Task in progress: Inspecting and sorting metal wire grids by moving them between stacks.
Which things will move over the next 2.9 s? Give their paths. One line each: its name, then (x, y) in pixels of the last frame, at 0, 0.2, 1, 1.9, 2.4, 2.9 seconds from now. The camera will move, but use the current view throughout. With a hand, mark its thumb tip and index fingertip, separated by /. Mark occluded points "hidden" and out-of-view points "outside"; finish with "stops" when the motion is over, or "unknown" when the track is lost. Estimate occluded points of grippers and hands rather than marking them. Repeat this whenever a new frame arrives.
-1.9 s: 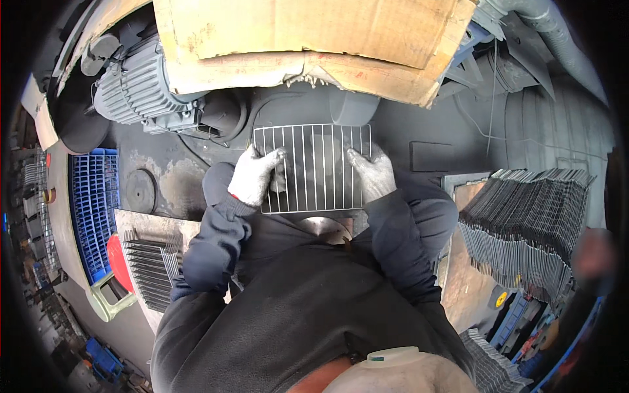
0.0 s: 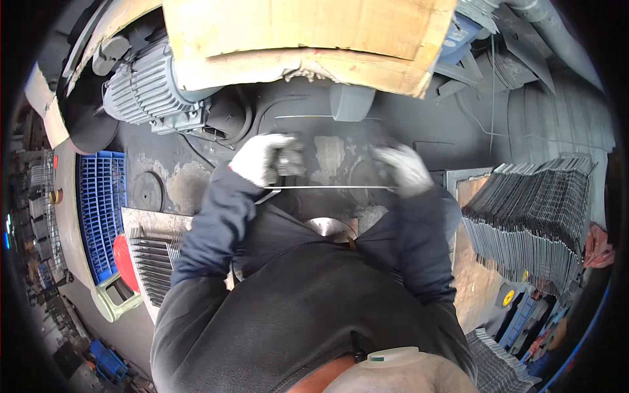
metal wire grid: (329, 153) (389, 163) (303, 165) (358, 142) (335, 170) (367, 204)
left hand: (289, 138)/(299, 140) (353, 143)/(359, 139) (253, 176)/(244, 167) (328, 142)/(310, 135) (297, 171)/(284, 160) (341, 221)/(346, 198)
right hand: (382, 163)/(372, 151) (430, 178)/(430, 163) (346, 164)/(351, 152) (388, 137)/(394, 128) (377, 167)/(384, 148) (363, 209)/(370, 189)

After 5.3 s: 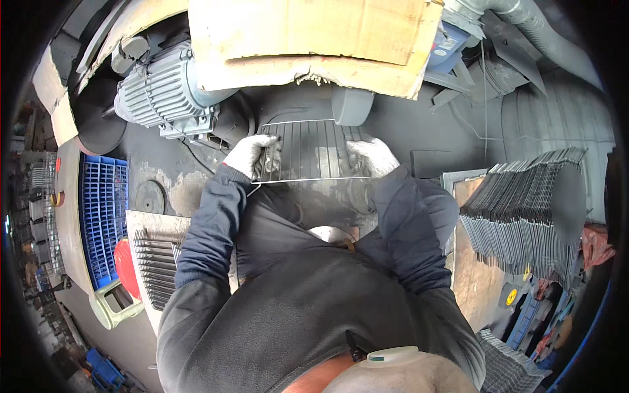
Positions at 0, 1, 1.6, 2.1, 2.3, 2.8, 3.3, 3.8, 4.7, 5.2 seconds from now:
metal wire grid: (313, 150) (584, 214) (578, 192) stops
metal wire grid: (154, 267) (154, 267) (158, 257) (149, 257) (195, 257) (350, 175) (333, 156) (330, 157) (369, 165) (373, 170)
left hand: (276, 136)/(276, 141) (150, 228)/(143, 221) (135, 244)/(126, 239) (121, 273)/(118, 270) (149, 234)/(142, 220) (313, 161)/(304, 148) (308, 141)/(303, 141) (303, 144)/(297, 144) (339, 143)/(335, 143) (342, 140)/(347, 141)
right hand: (351, 144)/(342, 143) (591, 274)/(600, 261) (575, 246)/(584, 234) (566, 265)/(580, 260) (392, 232)/(442, 188) (385, 163)/(388, 154) (367, 145)/(371, 137) (362, 145)/(367, 137) (400, 150)/(398, 144) (410, 171)/(405, 157)

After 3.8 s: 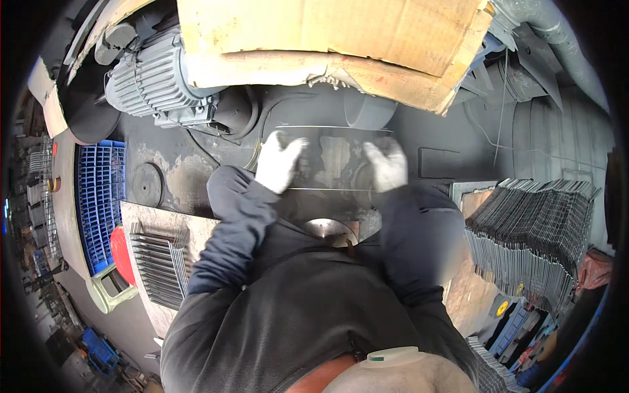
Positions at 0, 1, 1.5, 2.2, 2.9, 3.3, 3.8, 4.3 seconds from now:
metal wire grid: (332, 158) (374, 169) (378, 174) (355, 163) (283, 219) (352, 166) (359, 210) (375, 163)
left hand: (303, 143)/(297, 142) (343, 144)/(338, 143) (346, 141)/(352, 142) (318, 139)/(325, 142) (237, 218)/(232, 203) (306, 225)/(287, 200) (346, 203)/(338, 191) (349, 150)/(340, 148)
right hand: (367, 145)/(373, 136) (407, 154)/(405, 147) (417, 178)/(412, 162) (404, 163)/(395, 153) (345, 196)/(345, 181) (368, 213)/(375, 194) (378, 196)/(391, 176) (405, 164)/(409, 156)

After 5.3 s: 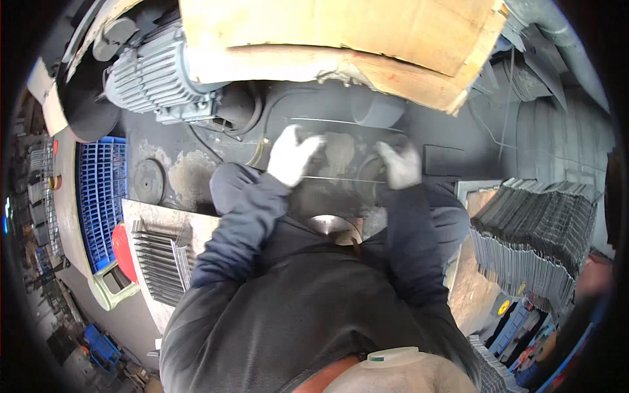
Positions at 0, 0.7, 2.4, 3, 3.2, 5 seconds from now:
metal wire grid: (344, 151) (385, 167) hidden hidden hidden (590, 255)
metal wire grid: (156, 263) (156, 263) (156, 263) (156, 263) (156, 263) (159, 225)
left hand: (320, 139)/(313, 138) (356, 144)/(357, 142) (130, 264)/(127, 257) (137, 244)/(131, 240) (137, 242)/(131, 237) (112, 245)/(116, 245)
right hand: (381, 145)/(387, 133) (426, 171)/(423, 158) unknown

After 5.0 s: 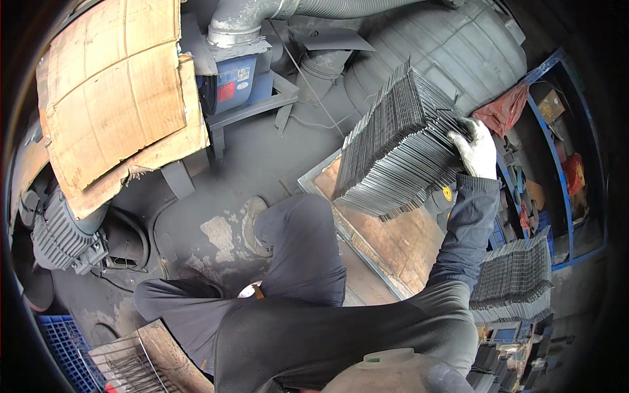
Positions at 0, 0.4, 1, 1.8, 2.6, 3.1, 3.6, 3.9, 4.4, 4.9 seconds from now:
metal wire grid: (434, 99) (428, 98) (435, 101) (434, 99) (437, 104) (437, 105) (438, 104) (454, 92) (439, 95) (433, 99)
metal wire grid: (126, 367) (120, 353) (126, 315) (147, 295) (156, 295) (162, 292) (168, 288) (166, 290) (167, 289) (170, 282)
left hand: outside (89, 375)/(86, 359) (90, 329)/(90, 324) (109, 304)/(109, 299) (117, 302)/(116, 295) (121, 294)/(121, 296) (128, 287)/(127, 285) (127, 289)/(126, 285) (131, 290)/(130, 287) (135, 284)/(134, 281)
right hand: (449, 134)/(458, 120) (448, 136)/(458, 121) (437, 144)/(451, 123) (431, 146)/(446, 123) (437, 145)/(448, 127) (438, 140)/(447, 118) (443, 134)/(449, 114) (464, 120)/(466, 103) (450, 118)/(446, 104) (433, 125)/(442, 105)

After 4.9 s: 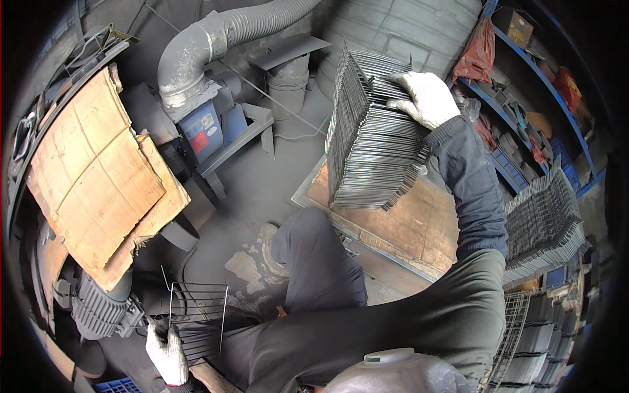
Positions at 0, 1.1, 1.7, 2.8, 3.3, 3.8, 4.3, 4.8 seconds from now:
metal wire grid: (197, 322) (197, 317) (195, 319) (199, 312) (203, 312) (205, 311) (208, 312) (212, 306)
left hand: (170, 331)/(168, 328) (170, 326)/(167, 324) (167, 328)/(164, 325) (169, 321)/(168, 317) (172, 321)/(169, 318) (175, 321)/(172, 315) (179, 323)/(176, 318) (181, 318)/(179, 315)
right hand: (391, 101)/(394, 76) (404, 112)/(392, 82) (404, 104)/(394, 74) (407, 101)/(399, 83) (393, 116)/(400, 85) (384, 120)/(396, 90) (388, 123)/(396, 93) (395, 125)/(421, 96)

